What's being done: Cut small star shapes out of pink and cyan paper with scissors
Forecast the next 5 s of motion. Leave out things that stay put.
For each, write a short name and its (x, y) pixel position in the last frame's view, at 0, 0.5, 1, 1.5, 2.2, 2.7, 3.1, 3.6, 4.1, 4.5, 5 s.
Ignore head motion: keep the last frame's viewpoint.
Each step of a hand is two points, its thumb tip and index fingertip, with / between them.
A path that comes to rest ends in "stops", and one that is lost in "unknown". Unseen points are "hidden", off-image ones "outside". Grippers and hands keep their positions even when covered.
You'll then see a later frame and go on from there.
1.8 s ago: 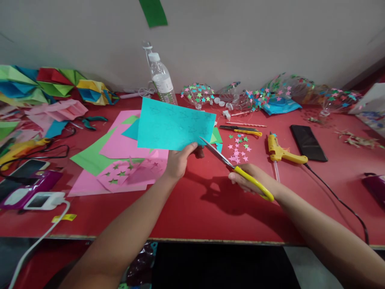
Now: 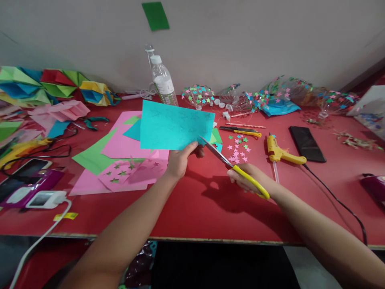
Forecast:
cyan paper sheet with traced stars: (176, 127) (170, 144) (171, 144) (169, 142) (178, 123) (179, 116) (184, 116) (187, 119) (195, 106) (198, 109) (204, 110)
left hand: (197, 142)/(201, 147) (199, 144)/(208, 159) (200, 144)/(207, 159) (200, 143)/(206, 158) (197, 140)/(198, 145) (195, 141)/(195, 147) (196, 143)/(195, 151) (196, 143)/(195, 150) (196, 139)/(197, 145) (197, 140)/(197, 148) (197, 141)/(196, 148)
right hand: (223, 172)/(235, 182) (222, 172)/(224, 187) (219, 170)/(227, 186) (219, 170)/(227, 185) (219, 171)/(230, 187) (221, 175)/(234, 186) (225, 175)/(237, 184) (223, 175)/(236, 183) (221, 171)/(235, 182) (222, 174)/(234, 184) (225, 177)/(236, 185)

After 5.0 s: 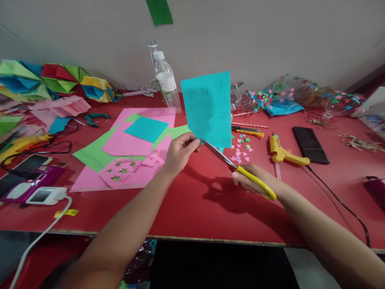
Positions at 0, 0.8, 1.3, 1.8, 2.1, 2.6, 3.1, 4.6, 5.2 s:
cyan paper sheet with traced stars: (208, 108) (210, 110) (211, 110) (211, 110) (207, 107) (192, 111) (185, 114) stops
left hand: (199, 140)/(198, 147) (199, 140)/(199, 145) (199, 140)/(199, 145) (200, 140)/(199, 145) (200, 140)/(200, 144) (192, 137)/(191, 140) (196, 137)/(194, 142) (194, 141)/(193, 145) (197, 137)/(197, 143)

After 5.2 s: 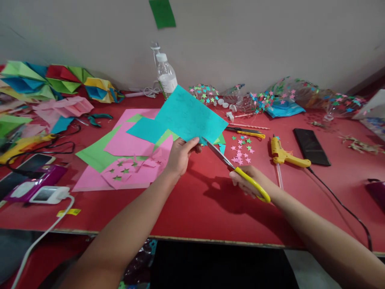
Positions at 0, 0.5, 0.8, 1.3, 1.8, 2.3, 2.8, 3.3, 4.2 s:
cyan paper sheet with traced stars: (190, 116) (194, 120) (199, 122) (203, 125) (203, 128) (208, 132) (209, 132) (211, 135) (214, 145)
left hand: (199, 138)/(199, 144) (203, 141)/(204, 149) (206, 145)/(204, 155) (210, 148)/(207, 159) (200, 139)/(201, 143) (204, 143)/(201, 153) (206, 143)/(202, 150) (207, 145)/(203, 152) (207, 145)/(208, 151)

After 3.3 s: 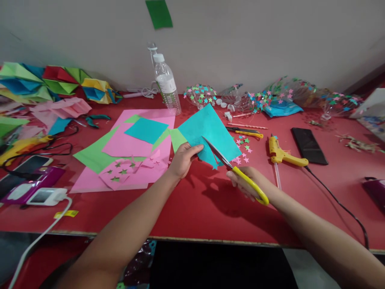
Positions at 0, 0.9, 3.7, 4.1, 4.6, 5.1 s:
yellow-handled scissors: (234, 169) (234, 169) (233, 170) (230, 169) (231, 166) (241, 160)
cyan paper sheet with traced stars: (209, 135) (211, 145) hidden (215, 152) (205, 159) (205, 159)
narrow cyan paper strip: hidden hidden hidden hidden (205, 155) (221, 160)
right hand: (223, 172)/(234, 185) (223, 171)/(232, 186) (221, 172)/(231, 187) (219, 171)/(226, 185) (218, 178)/(232, 183) (226, 168)/(234, 175)

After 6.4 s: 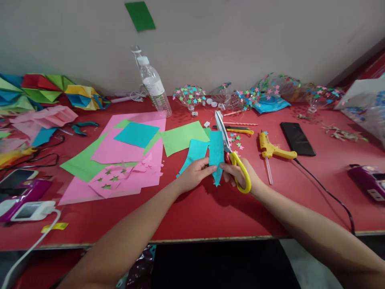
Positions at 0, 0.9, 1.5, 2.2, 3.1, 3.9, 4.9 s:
yellow-handled scissors: (232, 156) (244, 147) (224, 169) stops
narrow cyan paper strip: (217, 153) (215, 131) (196, 112) (199, 111) (213, 124) (214, 126) (214, 131)
left hand: (219, 167)/(219, 170) (209, 157)/(205, 163) (186, 143)/(186, 148) (190, 144)/(192, 150) (189, 143)/(189, 148) stops
right hand: (218, 165)/(227, 176) (233, 149)/(231, 162) (214, 181)/(232, 184) (213, 176)/(226, 184) stops

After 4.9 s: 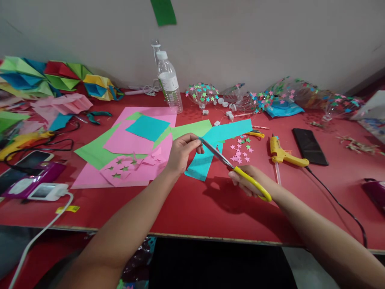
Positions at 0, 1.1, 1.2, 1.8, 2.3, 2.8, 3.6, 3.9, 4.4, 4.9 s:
narrow cyan paper strip: (227, 131) (227, 130) (228, 129) (212, 109) (208, 110) (209, 109) (208, 120) (208, 119) (208, 121) (203, 122)
left hand: (201, 141)/(200, 146) (199, 141)/(198, 143) (199, 140)/(199, 142) (202, 141)/(200, 144) (202, 142)/(200, 145) (201, 141)/(201, 126) (201, 143)/(203, 131) stops

